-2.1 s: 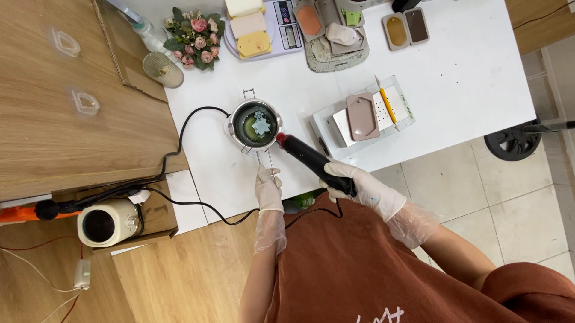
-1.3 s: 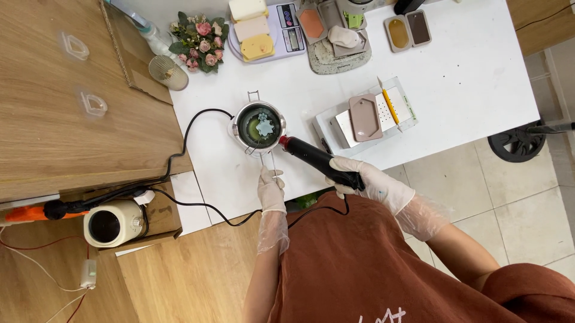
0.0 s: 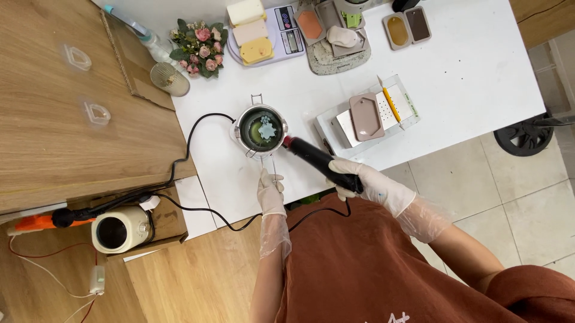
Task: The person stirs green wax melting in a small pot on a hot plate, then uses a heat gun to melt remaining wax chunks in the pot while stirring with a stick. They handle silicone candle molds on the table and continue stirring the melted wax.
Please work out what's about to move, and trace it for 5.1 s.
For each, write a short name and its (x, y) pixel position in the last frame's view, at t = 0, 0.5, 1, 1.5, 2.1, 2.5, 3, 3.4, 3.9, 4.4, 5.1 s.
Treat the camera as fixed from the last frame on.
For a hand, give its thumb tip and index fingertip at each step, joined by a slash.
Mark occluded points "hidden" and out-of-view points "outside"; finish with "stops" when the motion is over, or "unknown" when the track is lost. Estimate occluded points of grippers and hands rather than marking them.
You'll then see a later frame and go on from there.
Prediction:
black heat gun with red nozzle: (323, 162) (320, 165) (324, 160) (322, 163) (320, 173) (315, 176) (313, 176) (311, 175) (309, 177) (307, 180) (310, 172)
left hand: (262, 170)/(278, 178) (263, 168)/(279, 177) (264, 169)/(280, 177) (265, 170)/(281, 178) (269, 170)/(287, 176) (272, 169)/(291, 172) (278, 170)/(293, 170) (285, 170)/(296, 169) (287, 169)/(298, 169) stops
right hand: (336, 158)/(329, 169) (332, 165)/(322, 172) (335, 158)/(323, 164) (333, 163)/(322, 165) (331, 172)/(318, 172) (327, 177)/(315, 170) (321, 178)/(311, 172) (319, 175)/(310, 174) (316, 175)/(310, 178) (316, 179)/(308, 181) (316, 172)/(310, 166)

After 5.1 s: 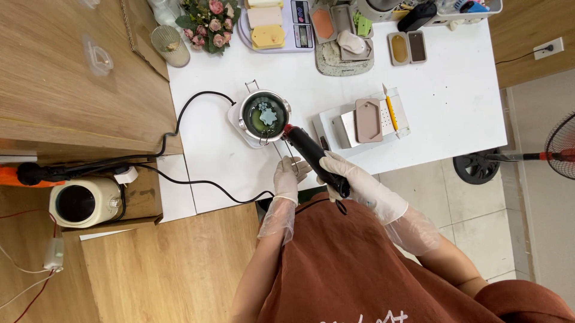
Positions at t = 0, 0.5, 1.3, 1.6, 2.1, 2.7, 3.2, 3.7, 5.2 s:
black heat gun with red nozzle: (317, 159) (319, 160) (324, 150) (331, 147) (329, 160) (338, 160) (334, 158) (322, 165) (319, 165)
left hand: (286, 157)/(297, 160) (289, 157)/(301, 160) (280, 160)/(292, 162) (260, 160)/(267, 163) (239, 151)/(240, 157) (232, 149)/(230, 155) (233, 148)/(231, 153) (228, 144)/(227, 147) (226, 145)/(225, 148)
right hand: (326, 158)/(315, 153) (331, 157)/(319, 160) (339, 143)/(326, 152) (347, 140)/(335, 153) (347, 163)/(330, 162) (354, 159)/(334, 160) (349, 159)/(331, 157) (338, 168)/(320, 162) (333, 170)/(318, 161)

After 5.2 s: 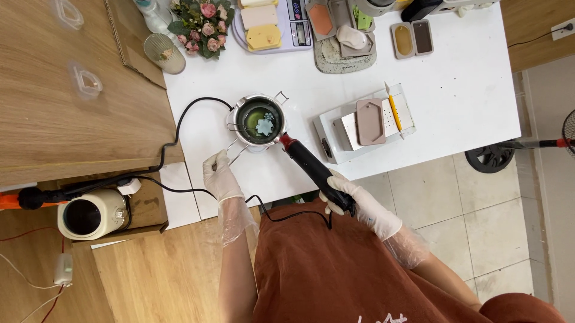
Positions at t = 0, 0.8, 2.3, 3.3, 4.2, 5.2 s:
black heat gun with red nozzle: (317, 172) (320, 171) (319, 170) (314, 179) (297, 173) (303, 178)
left hand: (224, 152)/(223, 155) (222, 151)/(222, 154) (222, 152)/(222, 154) (223, 153)/(223, 155) (244, 163)/(247, 168) (225, 160)/(227, 164)
right hand: (331, 179)/(316, 167) (333, 174)/(319, 164) (333, 174)/(318, 167) (329, 180)/(312, 177) (312, 183)/(297, 183) (320, 190)/(299, 180)

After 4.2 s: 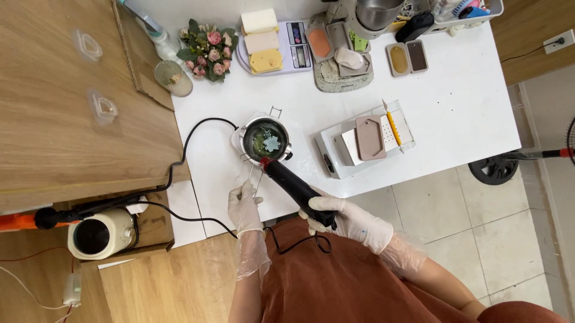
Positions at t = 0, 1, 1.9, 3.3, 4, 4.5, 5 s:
black heat gun with red nozzle: (299, 191) (305, 196) (306, 198) (311, 192) (317, 190) (319, 191) (316, 180)
small steel melting pot with wire handle: (265, 141) (260, 146) (263, 150) (264, 154) (256, 146) (256, 145) (264, 147)
left hand: (248, 182)/(251, 187) (230, 180)/(231, 183) (208, 165)/(208, 164) (203, 130)/(210, 131) (189, 125)/(200, 125) (187, 124)/(193, 129) (273, 206)/(247, 185)
right hand: (314, 200)/(300, 201) (322, 207)/(302, 197) (325, 205)/(304, 201) (336, 185)/(322, 203) (344, 184)/(327, 215) (342, 186)/(330, 216) (340, 179)/(324, 211)

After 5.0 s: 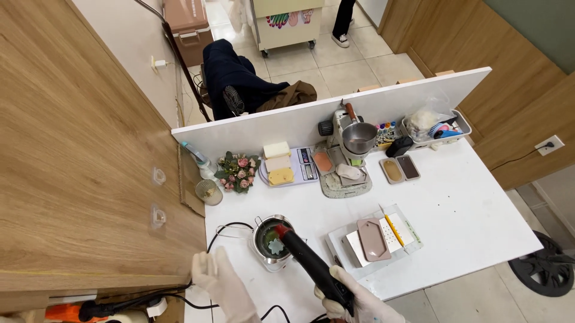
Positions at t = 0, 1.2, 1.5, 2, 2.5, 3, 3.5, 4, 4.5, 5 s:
black heat gun with red nozzle: (314, 265) (300, 249) (297, 260) (310, 266) (298, 251) (286, 246) (285, 242) stops
left hand: (277, 291)/(256, 273) (383, 312)/(379, 306) outside/(396, 305) (263, 216)/(258, 207) (252, 220)/(250, 220) (225, 240)/(206, 244) (220, 239)/(204, 243) (249, 238)/(247, 239) (257, 256)/(256, 256) (220, 237)/(208, 238)
right hand: (335, 263)/(323, 296) (306, 258)/(299, 277) (311, 267)/(303, 287) (326, 273)/(318, 290) (312, 256)/(306, 266) (297, 250)/(292, 256) (293, 245)/(290, 253) (296, 244)/(292, 252) (292, 244)/(289, 252) (293, 239)/(289, 248)

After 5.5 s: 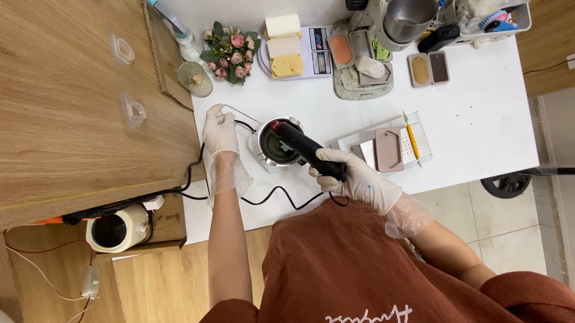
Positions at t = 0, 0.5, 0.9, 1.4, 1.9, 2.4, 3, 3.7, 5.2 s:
black heat gun with red nozzle: (308, 150) (305, 155) (306, 149) (304, 150) (305, 151) (317, 149) (338, 163) (341, 164) (315, 152)
left hand: (230, 115)/(221, 106) (232, 113)/(225, 103) (233, 114)/(225, 103) (234, 113)/(226, 103) (233, 115)/(225, 105) (226, 129)/(218, 115) (247, 184)/(247, 174) (279, 189)/(274, 203) (293, 189)/(297, 213)
right hand: (323, 150)/(317, 160) (319, 154)/(315, 169) (318, 152)/(313, 162) (315, 152)/(311, 163) (317, 152)/(313, 163) (330, 152)/(325, 162) (353, 164)/(341, 170) (355, 163)/(341, 169) (329, 149)/(318, 156)

